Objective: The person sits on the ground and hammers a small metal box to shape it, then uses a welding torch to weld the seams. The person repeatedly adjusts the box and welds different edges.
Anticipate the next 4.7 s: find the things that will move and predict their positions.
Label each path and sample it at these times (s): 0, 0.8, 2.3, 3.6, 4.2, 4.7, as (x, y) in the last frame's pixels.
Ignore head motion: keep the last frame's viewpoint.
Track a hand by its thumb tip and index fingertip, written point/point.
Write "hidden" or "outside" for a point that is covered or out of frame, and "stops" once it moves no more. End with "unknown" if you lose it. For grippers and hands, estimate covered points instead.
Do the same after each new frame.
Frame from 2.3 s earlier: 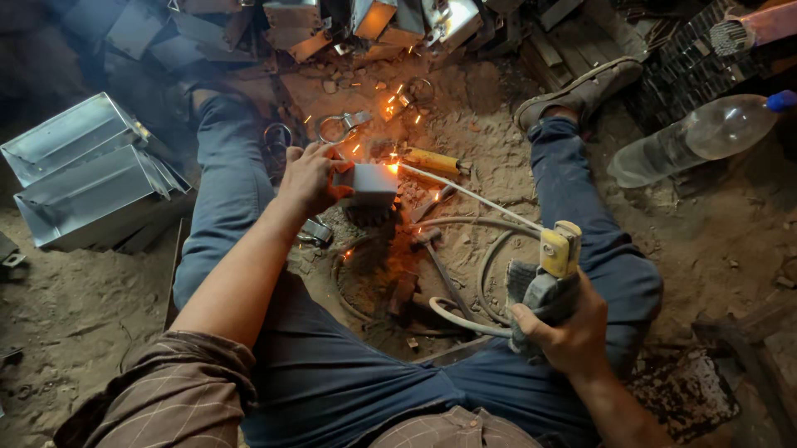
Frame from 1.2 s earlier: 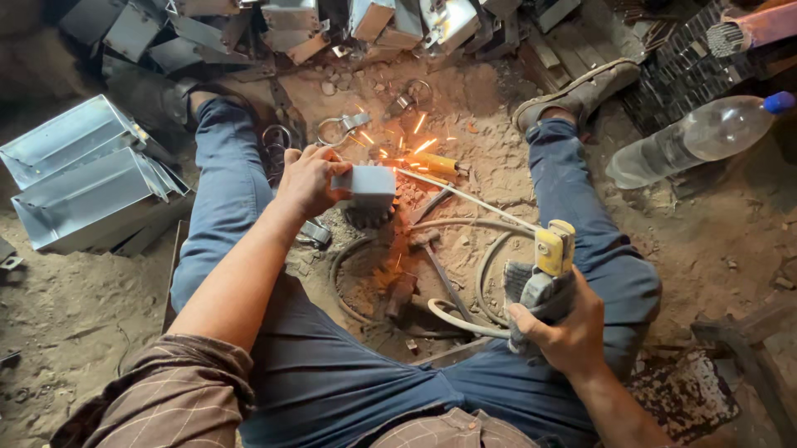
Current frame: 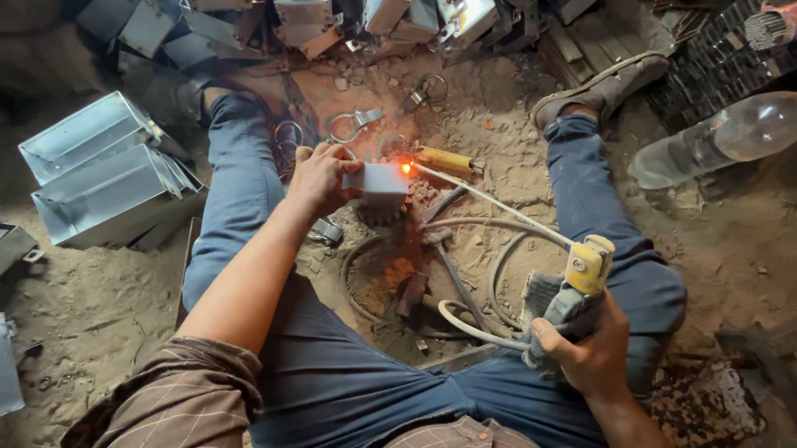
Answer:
yellow welding electrode holder with rod: (579, 286) (572, 285) (579, 286) (599, 287) (571, 306) (566, 297)
right hand: (540, 323)/(561, 290) (535, 321)/(555, 284) (537, 322)/(561, 291) (551, 320)/(581, 290) (532, 341)/(554, 308) (528, 335)/(549, 298)

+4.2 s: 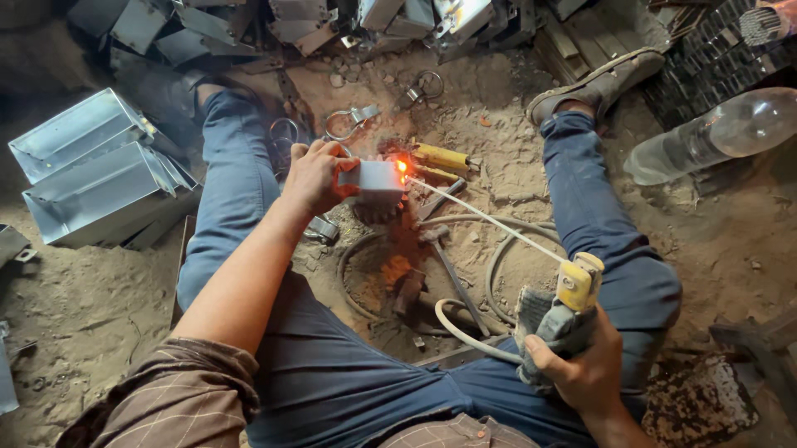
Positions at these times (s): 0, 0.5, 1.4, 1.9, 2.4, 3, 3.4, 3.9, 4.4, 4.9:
small grey sheet-metal box: (374, 179) (373, 178) (371, 177) (371, 177) (370, 179) (370, 178) (372, 174) (369, 181) (353, 171) (362, 180)
yellow welding electrode holder with rod: (570, 304) (566, 295) (589, 299) (573, 302) (568, 303) (567, 303) (613, 292) (600, 295) (599, 293) (609, 290)
left hand: (356, 195)/(358, 165) (355, 196)/(358, 166) (356, 191)/(357, 162) (355, 194)/(355, 163) (355, 194)/(356, 163) (355, 193)/(355, 161) (357, 193)/(357, 165) (357, 196)/(357, 162) (357, 201)/(361, 197) (349, 148)/(350, 156)
right hand: (532, 339)/(553, 306) (528, 333)/(549, 296) (541, 329)/(559, 296) (534, 341)/(555, 306) (531, 340)/(553, 304) (532, 343)/(553, 307) (559, 323)/(590, 300) (551, 328)/(580, 304) stops

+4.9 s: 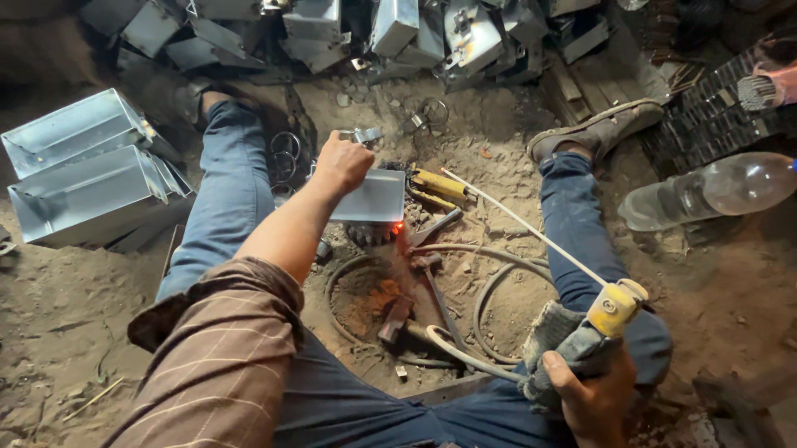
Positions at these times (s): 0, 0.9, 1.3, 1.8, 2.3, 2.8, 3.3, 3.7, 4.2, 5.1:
yellow welding electrode holder with rod: (603, 326) (569, 330) (561, 326) (560, 329) (560, 326) (583, 321) (570, 313) (564, 308) (573, 311) (564, 298)
left hand: (357, 164)/(357, 171) (353, 201)/(359, 172) (352, 201)/(358, 169) (354, 202)/(358, 166) (353, 201)/(348, 181) (354, 201)/(356, 162) (353, 200)/(355, 164) (353, 202)/(356, 165) (354, 196)/(356, 161) (356, 205)/(361, 170)
right hand: (549, 358)/(572, 333) (529, 360)/(556, 328) (522, 361)/(550, 332) (520, 361)/(547, 324) (524, 365)/(547, 332) (541, 352)/(573, 321) (532, 348)/(556, 315) (526, 342)/(547, 311) (531, 341)/(560, 308) (525, 332)/(548, 302)

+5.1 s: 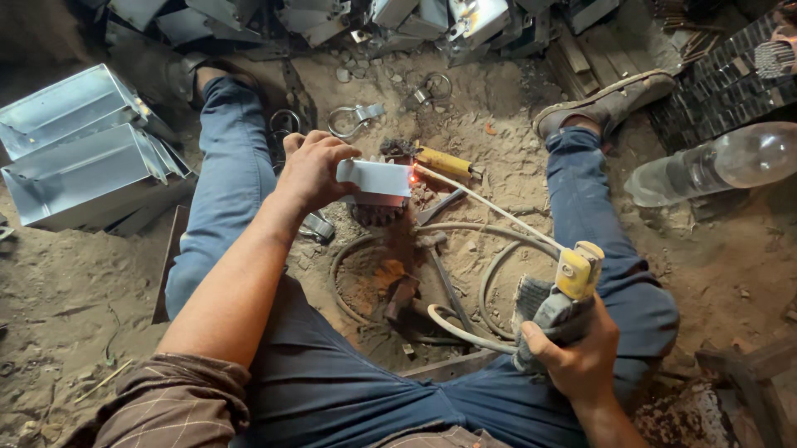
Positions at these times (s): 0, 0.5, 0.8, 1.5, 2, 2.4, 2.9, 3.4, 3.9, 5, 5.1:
yellow welding electrode holder with rod: (569, 290) (569, 291) (567, 289) (569, 293) (568, 290) (588, 284) (557, 262) (565, 261) (567, 262) (569, 301) (570, 303)
left hand: (354, 193)/(358, 156) (352, 182)/(349, 161) (348, 188)/(349, 152) (352, 193)/(356, 154) (352, 184)/(355, 154) (349, 189)/(353, 154) (349, 202)/(352, 161) (361, 190)/(362, 159) (358, 197)/(379, 162) (361, 187)/(371, 153) (363, 186)/(371, 151)
right hand: (529, 325)/(552, 294) (530, 325)/(554, 290) (527, 326)/(554, 289) (528, 326)/(551, 295) (529, 324)/(557, 289) (543, 313)/(569, 285) (522, 288)/(539, 268) (526, 288)/(543, 264) (525, 286)/(544, 268) (524, 331)/(549, 300) (522, 333)/(549, 302)

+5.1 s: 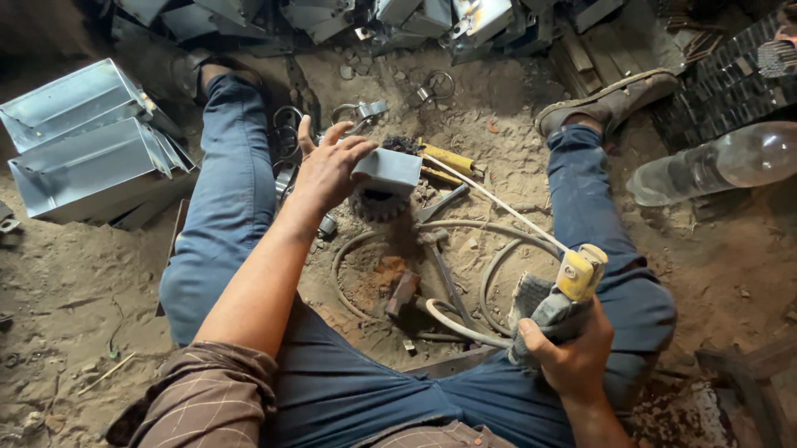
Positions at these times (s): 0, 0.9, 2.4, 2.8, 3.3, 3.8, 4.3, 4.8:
yellow welding electrode holder with rod: (572, 292) (558, 298) (565, 295) (568, 307) (558, 310) (559, 313) (557, 313) (581, 319)
right hand: (525, 322)/(551, 292) (516, 325)/(541, 296) (520, 324)/(549, 296) (525, 333)/(552, 305) (518, 337)/(541, 307) (518, 341)/(541, 309) (516, 341)/(550, 306) (537, 343)/(565, 316)

